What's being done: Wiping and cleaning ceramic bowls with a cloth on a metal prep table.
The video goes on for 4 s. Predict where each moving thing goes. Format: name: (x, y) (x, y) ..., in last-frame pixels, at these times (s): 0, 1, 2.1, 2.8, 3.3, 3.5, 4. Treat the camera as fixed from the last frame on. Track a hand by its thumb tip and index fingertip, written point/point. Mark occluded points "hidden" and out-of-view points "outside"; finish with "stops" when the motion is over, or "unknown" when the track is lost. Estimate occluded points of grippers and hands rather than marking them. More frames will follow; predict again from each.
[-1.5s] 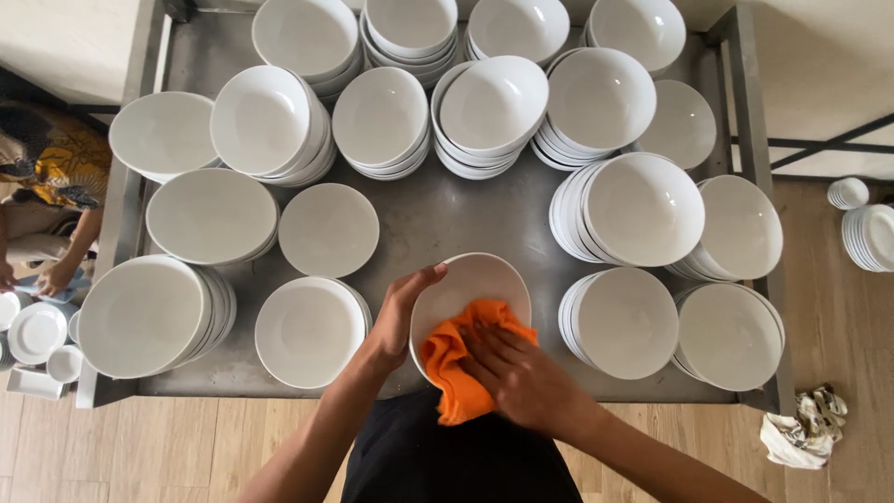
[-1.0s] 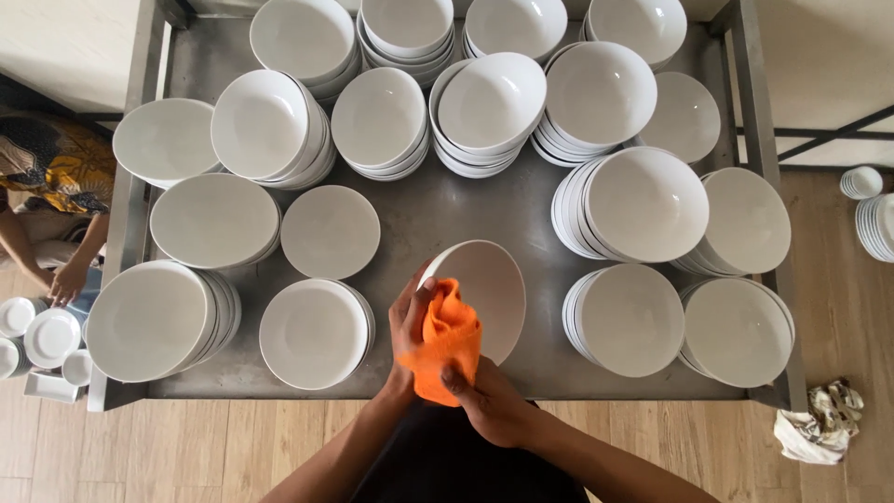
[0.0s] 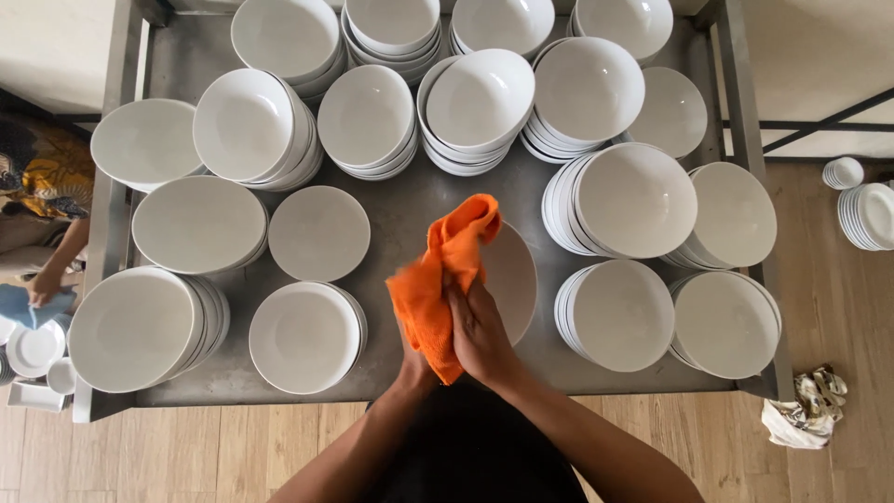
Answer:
white ceramic bowl: (485, 286) (474, 291) (459, 287) (460, 289) (462, 290) (471, 301) (478, 342)
orange cloth: (443, 284) (474, 288) (438, 321) (470, 291) (462, 339) (489, 335) (518, 291)
left hand: (447, 295)/(453, 270) (426, 261)/(445, 251) (406, 256)/(439, 275) (406, 255)/(427, 279) (405, 248)/(444, 265) (416, 255)/(449, 288) (467, 378)/(444, 351)
right hand: (452, 284)/(449, 251) (489, 320)/(470, 275) (409, 322)/(387, 290) (459, 302)/(462, 265) (456, 363)/(466, 351) (478, 358)/(499, 348) (501, 306)/(517, 298)

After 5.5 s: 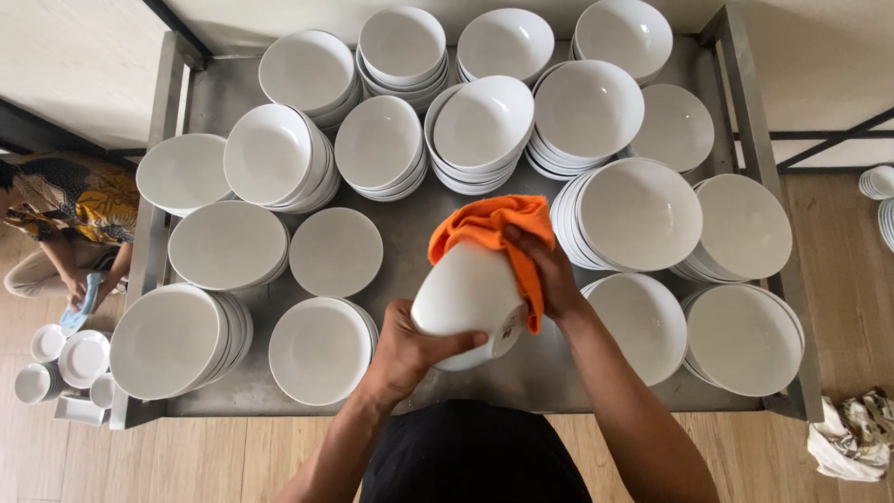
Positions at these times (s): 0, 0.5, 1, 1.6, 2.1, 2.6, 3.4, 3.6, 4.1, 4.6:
white ceramic bowl: (471, 300) (451, 263) (455, 263) (474, 266) (486, 306) (468, 296) (461, 249) (458, 256) (461, 271) (463, 260)
orange cloth: (499, 238) (527, 264) (478, 281) (543, 244) (508, 236) (518, 241) (490, 211) (452, 232) (455, 246) (462, 230)
left hand: (495, 341)/(475, 328) (417, 219)/(449, 240) (387, 233)/(444, 237) (403, 218)/(461, 228) (430, 247)/(483, 273) (375, 234)/(433, 244) (502, 300)/(482, 271) (490, 304)/(477, 281) (492, 325)/(470, 316) (494, 313)/(468, 309)
right hand: (501, 223)/(494, 217) (530, 266)/(538, 242) (463, 315)/(474, 267) (558, 249)/(565, 235) (488, 223)/(507, 256) (500, 215)/(512, 236) (487, 194)/(488, 180) (437, 280)/(423, 227) (434, 240)/(420, 245) (447, 262)/(448, 205)

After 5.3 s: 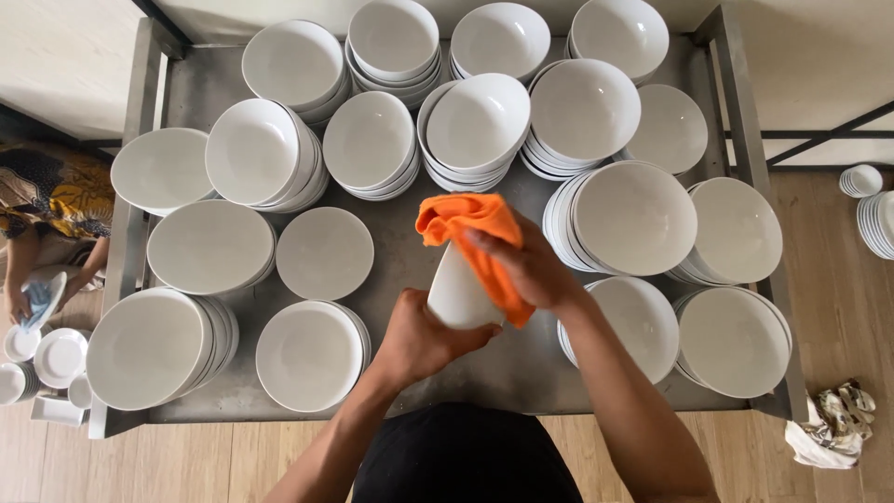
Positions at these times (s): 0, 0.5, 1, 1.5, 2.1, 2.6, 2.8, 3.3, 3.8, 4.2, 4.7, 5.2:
white ceramic bowl: (468, 282) (442, 257) (449, 245) (462, 313) (468, 322) (488, 290) (487, 286) (489, 287) (484, 275) (490, 289) (472, 297) (479, 288)
orange cloth: (478, 238) (521, 240) (459, 283) (445, 258) (490, 240) (565, 276) (556, 295) (515, 353) (471, 337) (444, 326) (486, 321) (473, 336)
left hand: (491, 330)/(463, 329) (468, 252)/(428, 248) (348, 236)/(418, 253) (358, 258)/(435, 275) (370, 251)/(460, 263) (442, 243)/(454, 252) (415, 216)/(467, 245) (429, 240)/(491, 251) (417, 242)/(470, 257) (455, 279)/(418, 263) (436, 263)/(456, 258) (419, 241)/(470, 261)
right hand: (444, 226)/(432, 194) (527, 233)/(510, 222) (431, 351)/(427, 286) (409, 298)/(405, 243) (471, 208)/(479, 222) (561, 239)/(570, 262) (547, 289)/(561, 293) (516, 328)/(524, 359) (458, 359)/(443, 326) (418, 354)/(414, 290) (484, 362)/(485, 318) (462, 366)/(444, 341)

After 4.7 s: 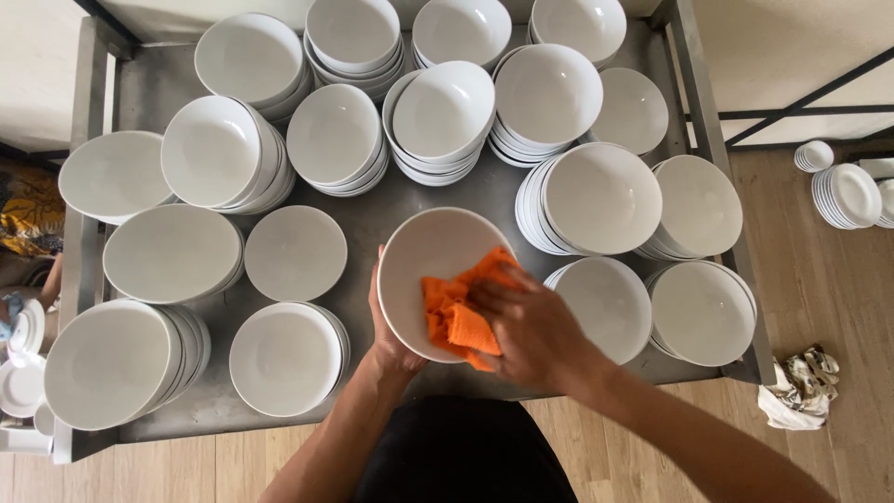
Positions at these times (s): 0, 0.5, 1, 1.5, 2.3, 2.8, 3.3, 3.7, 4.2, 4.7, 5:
white ceramic bowl: (447, 284) (452, 273) (459, 272) (465, 278) (444, 298) (446, 286) (449, 287) (445, 283) (454, 301) (458, 314) (474, 312)
orange cloth: (462, 307) (449, 322) (454, 286) (440, 298) (459, 300) (432, 333) (453, 299) (445, 340) (488, 302) (485, 258) (443, 286)
left hand: (408, 252)/(429, 246) (388, 229)/(441, 246) (415, 242)/(457, 217) (402, 262)/(427, 244) (385, 239)/(442, 255) (382, 257)/(457, 274) (405, 276)/(433, 254) (385, 261)/(424, 282) (399, 249)/(454, 270) (407, 257)/(456, 282) (428, 271)/(469, 273)
right hand: (463, 348)/(462, 304) (439, 352)/(420, 329) (469, 254)/(439, 240) (420, 322)/(408, 278) (465, 350)/(462, 299) (431, 358)/(411, 332) (475, 265)/(449, 263) (456, 363)/(462, 363) (508, 314)/(502, 308) (476, 275)/(491, 242) (440, 311)/(442, 291)

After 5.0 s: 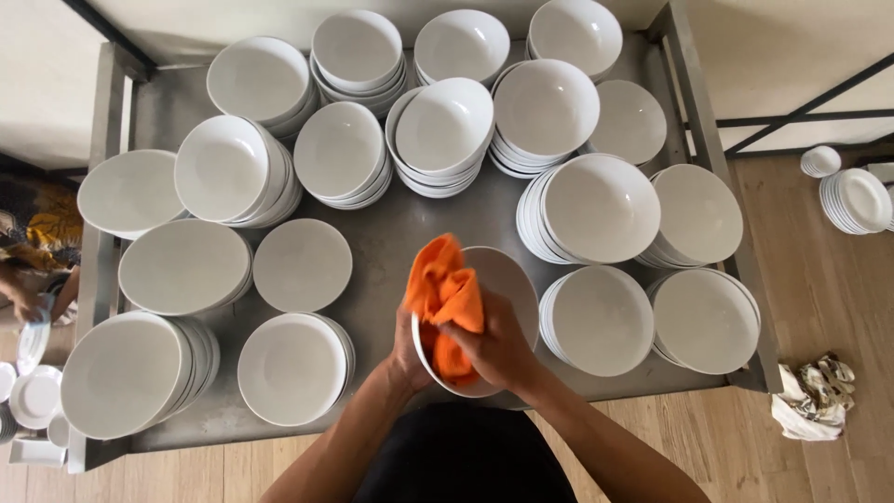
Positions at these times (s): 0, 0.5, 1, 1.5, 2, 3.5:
orange cloth: (444, 296) (445, 303) (482, 282) (468, 375) (469, 360) (477, 306)
left hand: (430, 281)/(470, 284) (433, 286)/(462, 293) (435, 259)/(480, 278) (433, 262)/(455, 309) (443, 266)/(478, 291) (426, 274)/(471, 285)
right hand: (442, 320)/(443, 301) (441, 319)/(451, 318) (488, 302)/(479, 286) (456, 370)/(459, 365) (438, 318)/(442, 293) (478, 329)/(481, 317)

